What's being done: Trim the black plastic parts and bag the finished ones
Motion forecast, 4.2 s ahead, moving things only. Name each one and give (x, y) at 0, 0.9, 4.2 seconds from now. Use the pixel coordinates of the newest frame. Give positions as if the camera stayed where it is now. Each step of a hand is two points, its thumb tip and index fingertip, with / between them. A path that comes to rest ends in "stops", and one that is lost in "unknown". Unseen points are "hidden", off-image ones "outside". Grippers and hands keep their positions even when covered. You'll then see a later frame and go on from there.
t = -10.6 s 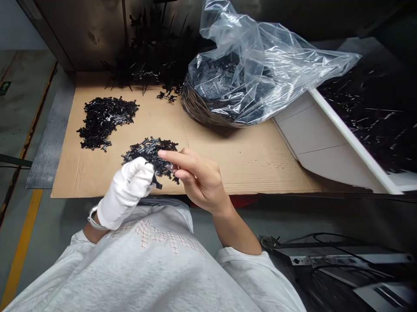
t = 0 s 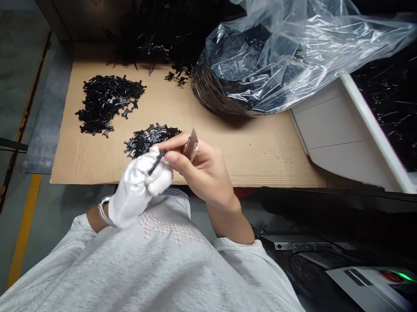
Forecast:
white utility knife: (190, 149) (147, 126) (189, 148)
left hand: (164, 149)/(149, 181) (100, 141)/(105, 148) (155, 141)/(153, 171)
right hand: (159, 151)/(153, 154) (138, 127)/(139, 128) (158, 151)/(148, 149)

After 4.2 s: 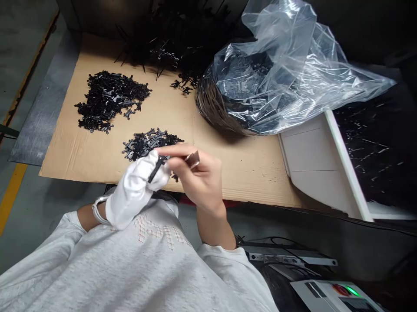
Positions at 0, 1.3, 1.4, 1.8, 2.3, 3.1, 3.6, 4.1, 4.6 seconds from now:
white utility knife: (192, 160) (180, 172) (178, 172) (159, 122) (150, 110) (171, 161) (177, 168) (202, 151) (174, 137)
small black plastic part: hidden hidden hidden hidden (137, 111) (159, 152) (161, 165) (158, 165) hidden
left hand: (159, 148)/(152, 177) (155, 158)/(150, 170) (153, 161)/(149, 173) (142, 143)/(136, 153) (127, 129)/(129, 139) (156, 146)/(158, 160) (161, 154)/(160, 171) unknown
right hand: (162, 159)/(150, 155) (172, 177)/(158, 154) (172, 174)/(159, 154) (147, 120)/(148, 117) (137, 115)/(141, 119) (161, 161)/(149, 130) (166, 170)/(152, 149) (168, 153)/(152, 153) (163, 144)/(167, 147)

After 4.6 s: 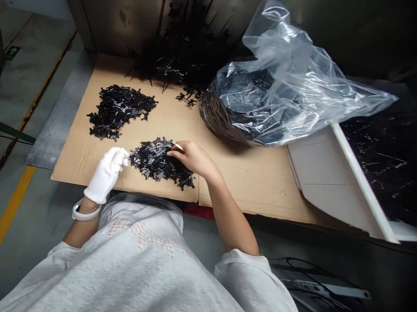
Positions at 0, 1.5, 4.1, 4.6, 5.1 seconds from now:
white utility knife: (179, 147) (201, 192) (208, 194) (212, 200) (218, 180)
small black plastic part: hidden (164, 183) (184, 190) (184, 186) (174, 183)
left hand: (126, 150)/(128, 159) (168, 174)/(159, 188) unknown
right hand: (168, 153)/(172, 157) (178, 191)/(171, 187) (186, 197)/(175, 173) (193, 204)/(181, 173) (188, 180)/(184, 179)

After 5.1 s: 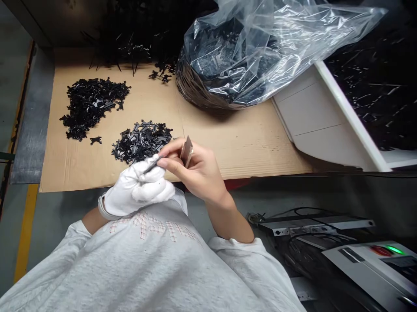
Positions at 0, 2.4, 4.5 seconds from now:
white utility knife: (187, 153) (174, 139) (147, 116)
left hand: (153, 158)/(144, 178) (142, 161)/(139, 183) unknown
right hand: (155, 160)/(157, 161) (167, 143)/(158, 128) (332, 64)/(371, 36)

